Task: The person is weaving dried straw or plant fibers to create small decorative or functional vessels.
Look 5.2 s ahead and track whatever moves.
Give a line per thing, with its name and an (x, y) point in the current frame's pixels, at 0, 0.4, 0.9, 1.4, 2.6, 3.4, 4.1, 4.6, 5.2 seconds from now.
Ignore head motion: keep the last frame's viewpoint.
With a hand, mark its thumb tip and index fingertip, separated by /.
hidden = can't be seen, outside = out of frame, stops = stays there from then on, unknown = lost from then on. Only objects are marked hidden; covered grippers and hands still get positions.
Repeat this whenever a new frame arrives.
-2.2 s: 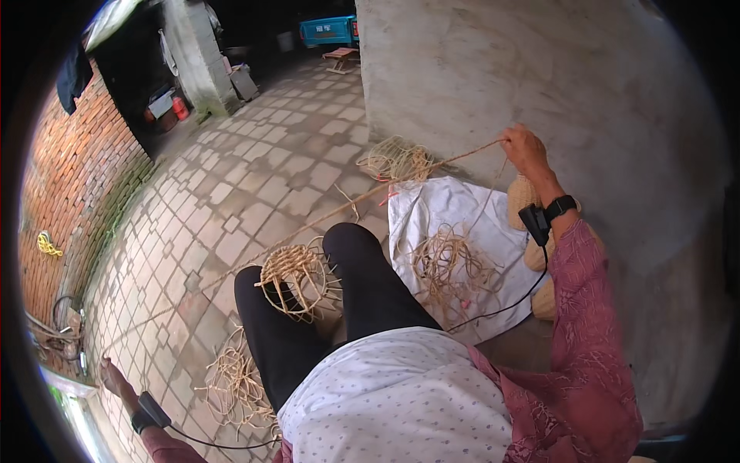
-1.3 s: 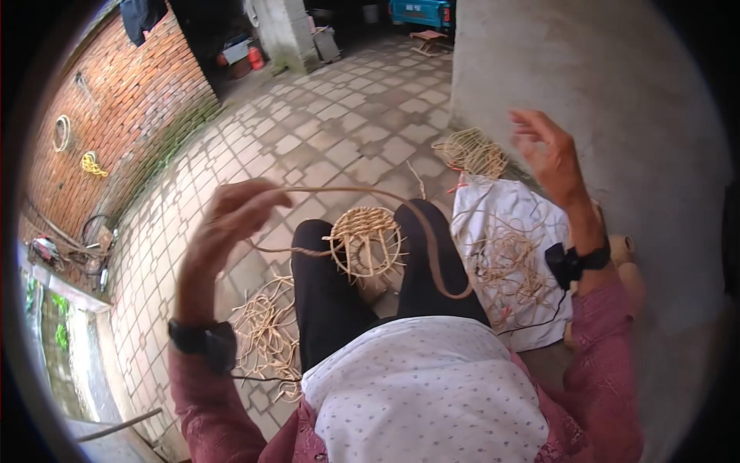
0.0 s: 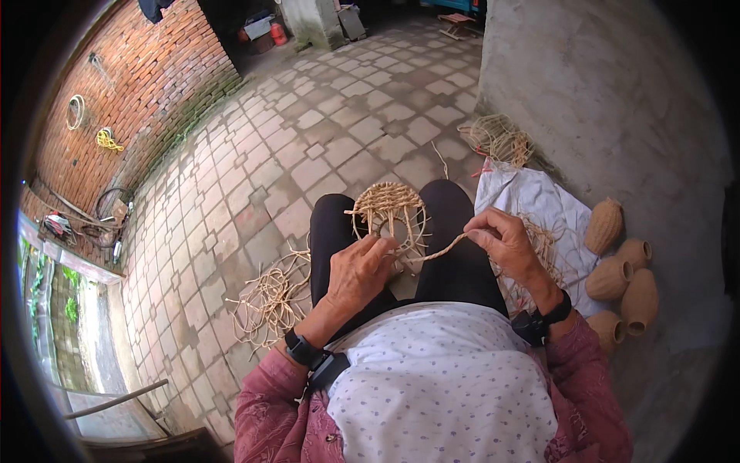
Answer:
long twisted straw cord: (437, 253) (431, 202) (422, 212) (419, 268) (420, 286) (406, 265) (399, 231) (405, 248) (408, 269)
left hand: (392, 258)/(393, 247) (393, 250)/(387, 241) (389, 251)/(386, 239) (393, 270)/(400, 261) (414, 288)/(430, 267) (399, 295)/(406, 283) (397, 209)/(392, 200) (384, 266)/(399, 254) (404, 279)/(412, 268)
right hand: (468, 236)/(468, 233) (458, 188)/(455, 179) (440, 189)/(435, 188) (416, 235)/(414, 232) (419, 234)/(416, 227) (414, 245)/(419, 238) (420, 261)/(408, 237) (416, 261)/(405, 251) (412, 234)/(414, 229)

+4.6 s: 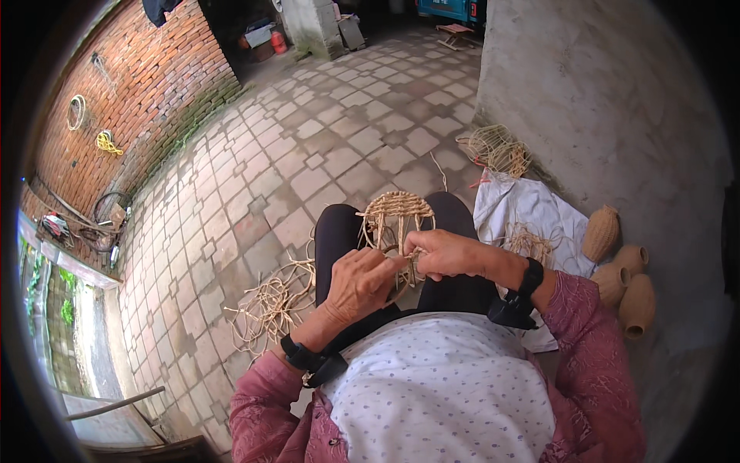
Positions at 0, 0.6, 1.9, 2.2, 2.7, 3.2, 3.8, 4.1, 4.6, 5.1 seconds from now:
long twisted straw cord: (409, 257) (413, 277) (410, 258) (406, 261) (408, 242) (407, 246) (403, 261) (404, 257) (405, 257) (397, 260)
left hand: (389, 275)/(405, 262) (408, 288)/(417, 277) (399, 284)/(420, 273) (400, 288)/(415, 272) (401, 240)/(400, 231) (413, 219)/(407, 209) (385, 280)/(392, 264) (388, 270)/(394, 261) (390, 268)/(391, 264) (389, 273)/(386, 269)
right hand: (420, 270)/(410, 261) (417, 244)/(419, 239) (420, 263)/(413, 259) (415, 262)/(414, 258) (413, 256)/(415, 248) (416, 267)/(411, 252) (412, 272)/(403, 258) (412, 268)/(403, 258) (410, 269)/(405, 260) (407, 262)/(409, 253)

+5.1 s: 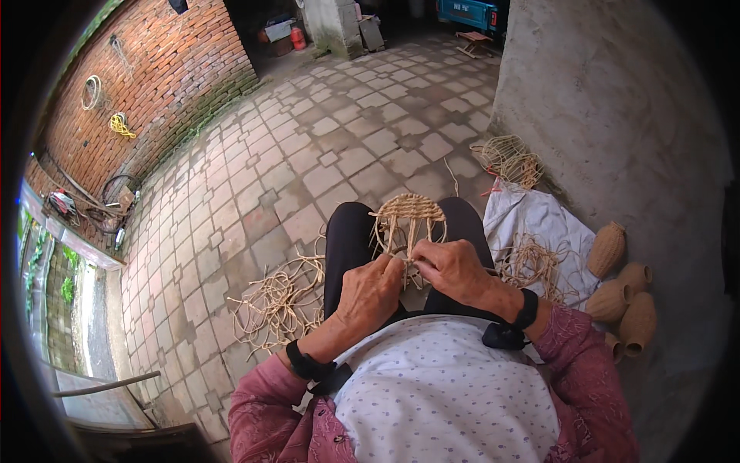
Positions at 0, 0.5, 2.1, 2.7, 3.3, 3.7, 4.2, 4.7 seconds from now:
partly woven straw basket frame: (410, 227) (415, 224) (407, 228) (410, 227) (410, 229) (411, 225) (410, 213) (415, 209)
long twisted straw cord: (407, 262) (412, 250) (411, 263) (415, 256) (417, 260) (460, 248) (404, 247) (400, 250)
left hand: (398, 274)/(396, 270) (401, 244)/(398, 238) (390, 277)/(389, 276) (399, 252)/(394, 247) (392, 260)/(400, 263) (394, 261)/(407, 262) (398, 248)/(408, 249) (403, 255)/(408, 243)
right hand: (417, 264)/(419, 255) (422, 264)/(417, 248) (432, 252)/(429, 246) (435, 252)/(432, 248) (429, 267)/(430, 256) (412, 275)/(413, 273) (409, 244)/(411, 242) (403, 246)/(404, 241)

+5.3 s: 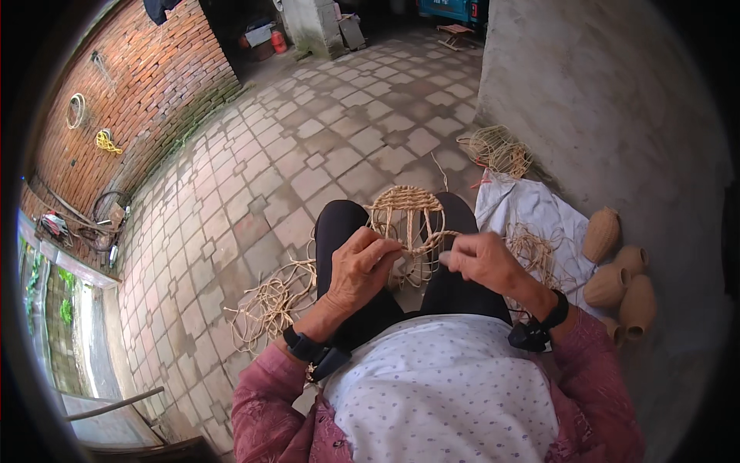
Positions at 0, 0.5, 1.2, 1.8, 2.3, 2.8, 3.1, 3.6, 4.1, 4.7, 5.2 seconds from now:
long twisted straw cord: (437, 236) (478, 189) (442, 201) (437, 231) (442, 216) (444, 214) (443, 216) (443, 216) (450, 227) (311, 300) (389, 254)
left hand: (395, 256)/(396, 246) (395, 260)/(396, 250) (397, 251)/(396, 249) (393, 252)/(394, 248) (397, 218)/(391, 210) (376, 261)/(379, 253) (389, 268)/(395, 251) (386, 265)/(381, 260) (382, 264)/(378, 265) (192, 325)/(182, 326) (364, 277)/(364, 279)
right hand: (440, 257)/(453, 263) (446, 204)/(435, 217) (356, 244)/(365, 251) (403, 262)/(408, 256) (405, 262)/(406, 257) (401, 255)/(405, 250) (403, 257)/(406, 253) (402, 257)/(403, 252) (401, 260)/(395, 254) (381, 284)/(384, 283) (395, 296)/(399, 296)

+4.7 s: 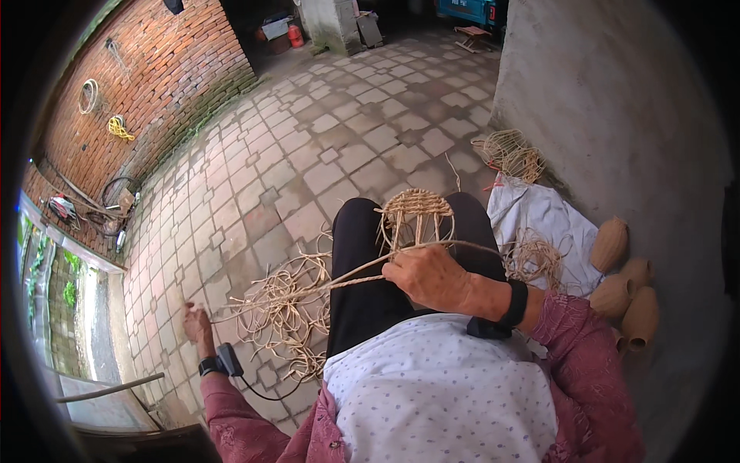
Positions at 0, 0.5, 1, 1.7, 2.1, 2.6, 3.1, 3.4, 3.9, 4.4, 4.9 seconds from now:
long twisted straw cord: (324, 288) (406, 248) (336, 253) (328, 265) (355, 220) (367, 207) (370, 209) (357, 216) (359, 214) (361, 208) (317, 279)
left hand: (202, 304)/(191, 304) (380, 269)/(379, 271) (270, 263)/(267, 247) (265, 280)/(264, 276) (334, 267)/(328, 262) (405, 247)/(416, 237) (398, 246)/(400, 238) (396, 261)/(393, 250) (405, 251)/(401, 249) (364, 258)/(364, 244) (200, 310)/(184, 306)
right hand: (396, 277)/(399, 276) (409, 290)/(413, 290) (405, 290)/(407, 289) (399, 289)/(403, 286) (408, 208)/(413, 205) (432, 211)/(442, 206) (420, 252)/(419, 245) (422, 257)/(417, 252) (421, 254)/(416, 254) (389, 261)/(388, 254) (377, 256)/(384, 254)

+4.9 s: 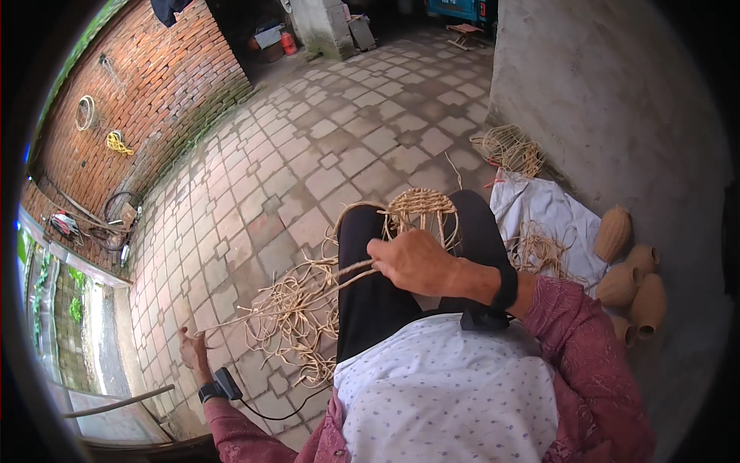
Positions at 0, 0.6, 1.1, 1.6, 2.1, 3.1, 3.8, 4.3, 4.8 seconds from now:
partly woven straw basket frame: (421, 220) (418, 236) (419, 235) (422, 221) (418, 223) (427, 222) (424, 225) stops
long twisted straw cord: (318, 289) (362, 268) (344, 242) (370, 228) (397, 225) (361, 243) (479, 249) (441, 242) (477, 256)
left hand: (203, 329)/(188, 327) (345, 281)/(348, 286) (224, 342)/(222, 345) (407, 253)/(412, 241) (417, 262)/(414, 250) (425, 263)/(428, 251) (417, 263)/(418, 256) (415, 250)/(421, 242) (427, 271)/(432, 256)
right hand: (376, 262)/(383, 259) (400, 223)/(405, 225) (401, 209)/(406, 212) (451, 202)/(456, 206) (419, 217)/(419, 210) (448, 241)/(449, 234) (566, 232)/(562, 227) (456, 250)/(469, 249) (545, 234)/(553, 226)

